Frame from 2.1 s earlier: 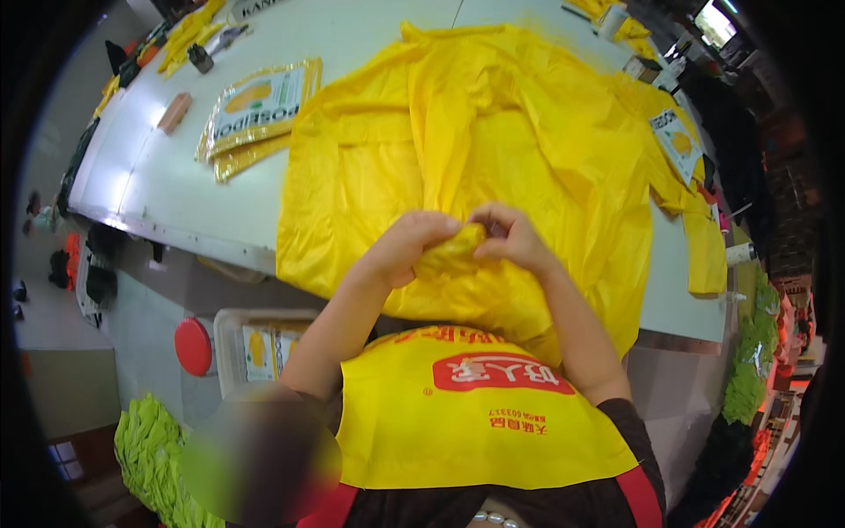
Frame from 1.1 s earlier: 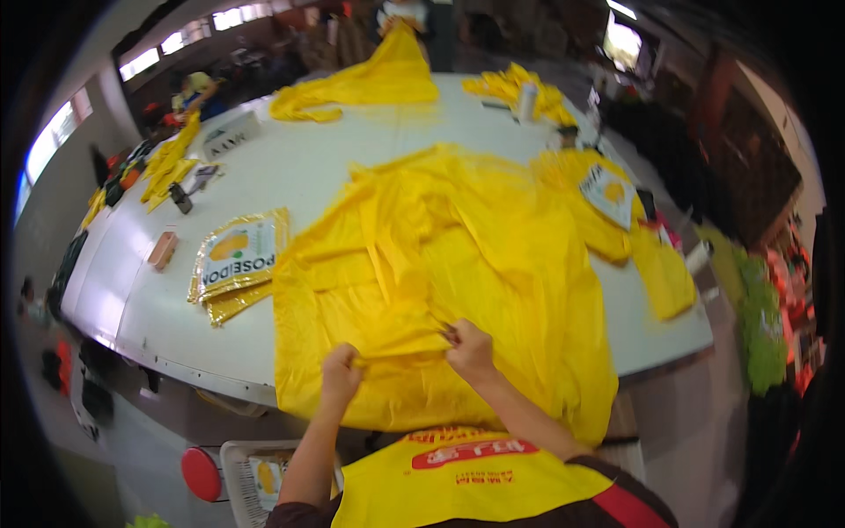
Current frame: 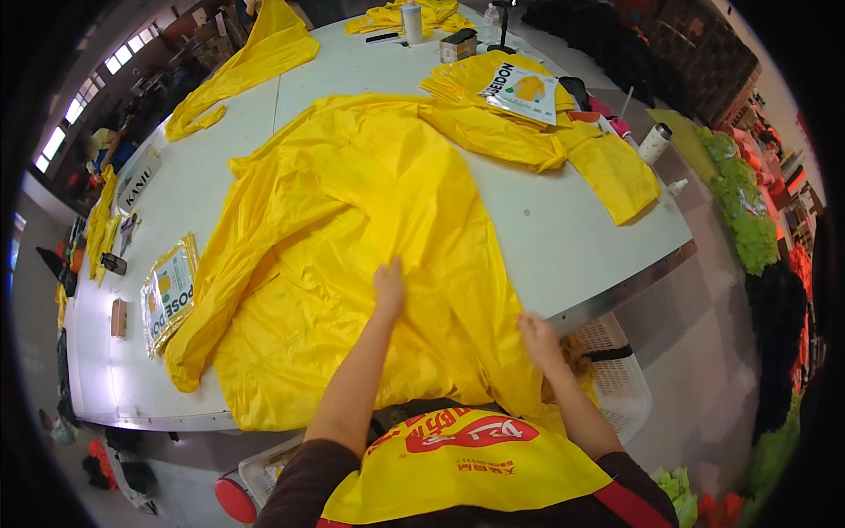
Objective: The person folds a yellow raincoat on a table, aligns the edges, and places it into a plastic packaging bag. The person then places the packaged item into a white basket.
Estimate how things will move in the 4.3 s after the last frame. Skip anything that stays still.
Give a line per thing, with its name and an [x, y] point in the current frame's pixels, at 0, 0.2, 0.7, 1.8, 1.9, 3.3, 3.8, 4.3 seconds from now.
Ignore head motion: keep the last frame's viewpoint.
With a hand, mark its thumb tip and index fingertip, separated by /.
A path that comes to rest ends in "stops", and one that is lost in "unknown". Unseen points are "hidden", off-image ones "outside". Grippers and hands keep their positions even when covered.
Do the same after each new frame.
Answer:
yellow raincoat: [370, 257] [356, 257] [316, 276] [274, 333] [274, 335] [274, 333] [275, 334] [283, 333]
pink thread snips: hidden hidden hidden [380, 320] [376, 322] [415, 370] [431, 360] [410, 355]
left hand: [397, 259]/[391, 264] [313, 329]/[307, 331] [253, 402]/[238, 392] [291, 370]/[309, 328] [290, 368]/[304, 324] [355, 373]/[368, 365] [365, 374]/[379, 368] [361, 369]/[378, 364]
right hand: [518, 325]/[518, 316] [509, 325]/[506, 320] [565, 206]/[573, 200] [359, 340]/[362, 343] [357, 343]/[361, 346] [387, 376]/[371, 361] [396, 381]/[397, 364] [421, 367]/[414, 342]

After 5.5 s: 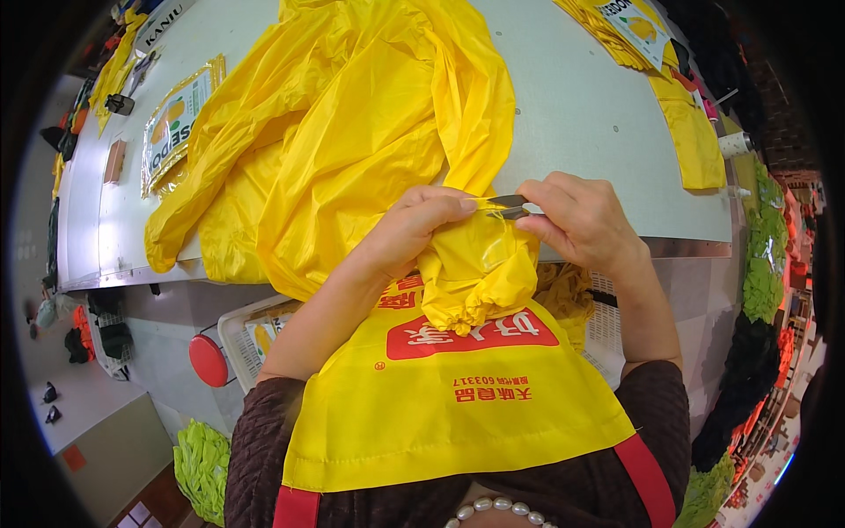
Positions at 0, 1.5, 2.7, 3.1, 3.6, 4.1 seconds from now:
yellow raincoat: [357, 145] [344, 148] [339, 153] [338, 154] [341, 131] [312, 133]
pink thread snips: [512, 207] [509, 180] [553, 174] [547, 160] [493, 141] [491, 168]
left hand: [468, 203]/[484, 214] [423, 157]/[455, 156] [386, 264]/[420, 176] [425, 262]/[413, 175] [400, 241]/[396, 221] [134, 236]/[137, 225]
right hand: [523, 227]/[529, 194] [481, 178]/[486, 174] [516, 216]/[502, 183] [487, 194]/[496, 172] [483, 168]/[483, 154] [467, 178]/[458, 180]

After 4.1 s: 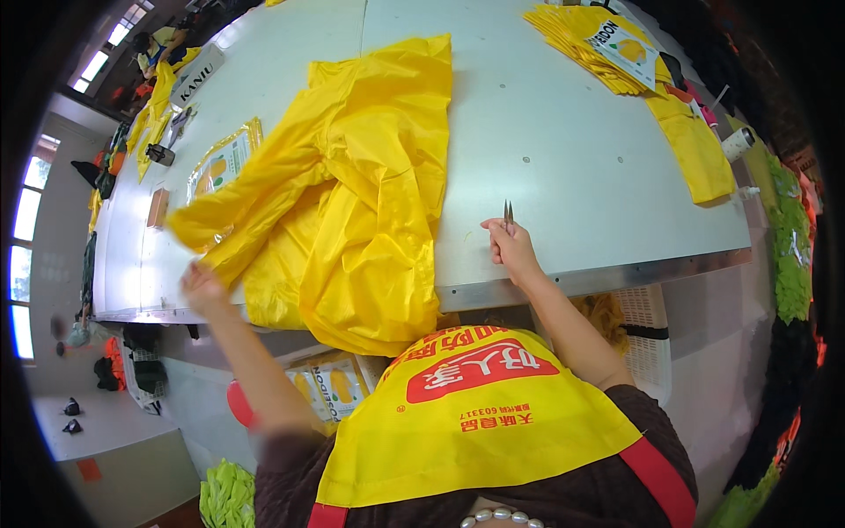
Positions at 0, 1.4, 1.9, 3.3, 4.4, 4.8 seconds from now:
yellow raincoat: [350, 191] [413, 207] [416, 204] [425, 186] [422, 187] [415, 193]
pink thread snips: [508, 216] hidden [545, 188] [550, 175] [531, 184] [534, 192]
left hand: [187, 271]/[190, 262] [434, 234]/[423, 223] [424, 240]/[407, 215] [520, 223]/[514, 223] [513, 202]/[511, 204] [523, 229]/[517, 229]
right hand: [488, 227]/[480, 230] [576, 218]/[581, 199] [538, 203]/[537, 199] [531, 192]/[534, 200] [529, 204]/[537, 201] [535, 210]/[544, 207]

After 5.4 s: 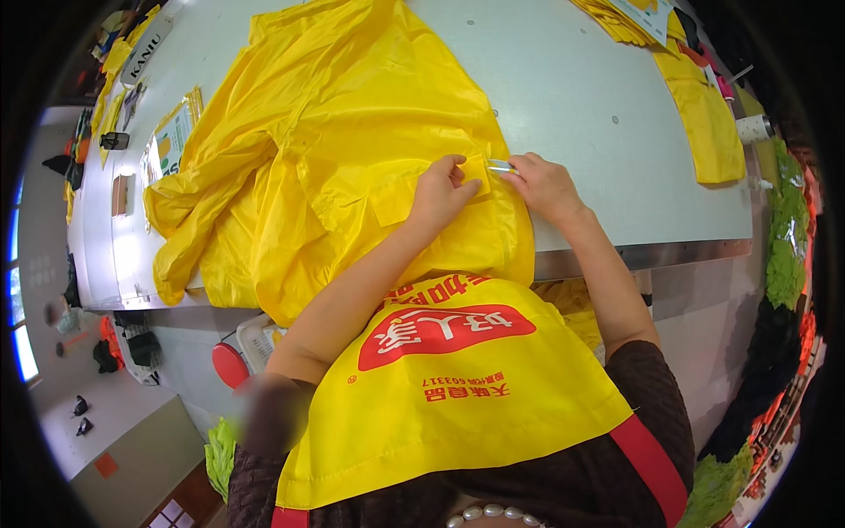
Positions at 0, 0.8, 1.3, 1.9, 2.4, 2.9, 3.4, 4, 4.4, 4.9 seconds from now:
yellow raincoat: [357, 158] [361, 151] [343, 153] [352, 146] [343, 154] [337, 163] [346, 177] [289, 199] [246, 286] [226, 426]
pink thread snips: [503, 168] [492, 164] [483, 167] [482, 169] [573, 162] [639, 162] stops
left hand: [475, 182]/[463, 165] [469, 169]/[468, 171] [477, 179]/[474, 176] [475, 185]/[472, 184] [278, 221]/[272, 216] [348, 160]/[352, 171] [334, 175]/[342, 180] [385, 176]/[370, 147] [354, 310]/[358, 295] [157, 435]/[141, 424]
right hand: [506, 175]/[515, 167] [498, 178]/[505, 169] [497, 182]/[506, 174] [494, 179]/[501, 173] [620, 153]/[637, 138] [488, 205]/[476, 204] [521, 227]/[492, 211] [370, 371]/[358, 359] [293, 348]/[292, 336] [268, 379]/[281, 362]

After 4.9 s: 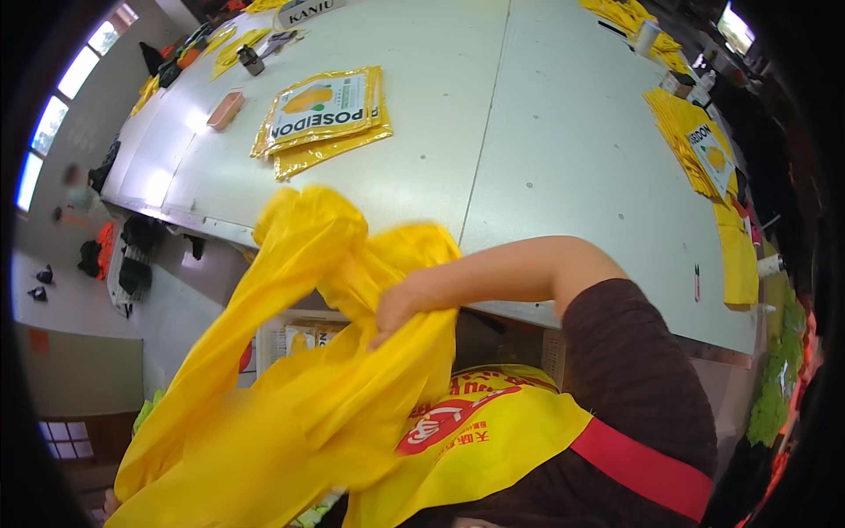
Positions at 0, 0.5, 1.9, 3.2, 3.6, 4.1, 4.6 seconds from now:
yellow raincoat: [304, 370] [481, 281] [552, 191] [539, 193] [545, 195] [561, 185] [565, 178]
left hand: [218, 321]/[212, 289] [210, 103]/[207, 59] [470, 226]/[451, 201] [513, 228]/[523, 224] [517, 229]/[523, 223] [602, 238]/[598, 227] [618, 282]/[619, 287]
right hand: [374, 346]/[382, 339] [743, 276]/[723, 263] [645, 234]/[643, 235] [612, 284]/[608, 280] [611, 260]/[609, 257] [625, 251]/[622, 251] [653, 271]/[645, 253]

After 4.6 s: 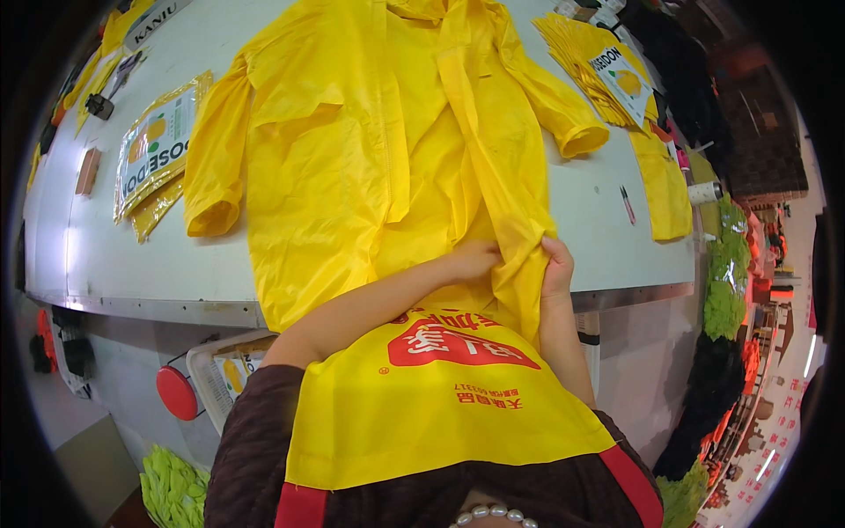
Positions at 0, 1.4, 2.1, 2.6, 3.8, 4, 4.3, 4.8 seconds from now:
yellow raincoat: [396, 158] [412, 179] [412, 162] [416, 155] [389, 165] [388, 163] [384, 168] [401, 172]
left hand: [501, 250]/[505, 250] [452, 216]/[454, 218] [446, 222]/[457, 221] [448, 215]/[449, 216] [353, 239]/[375, 237] [357, 249]/[382, 248] [365, 255]/[378, 248] [395, 241]/[402, 240]
right hand: [539, 238]/[525, 215] [474, 231]/[474, 231] [468, 226]/[465, 217] [450, 249]/[453, 247] [399, 210]/[398, 208] [402, 212]/[399, 207] [396, 207]/[394, 197] [406, 202]/[400, 204]

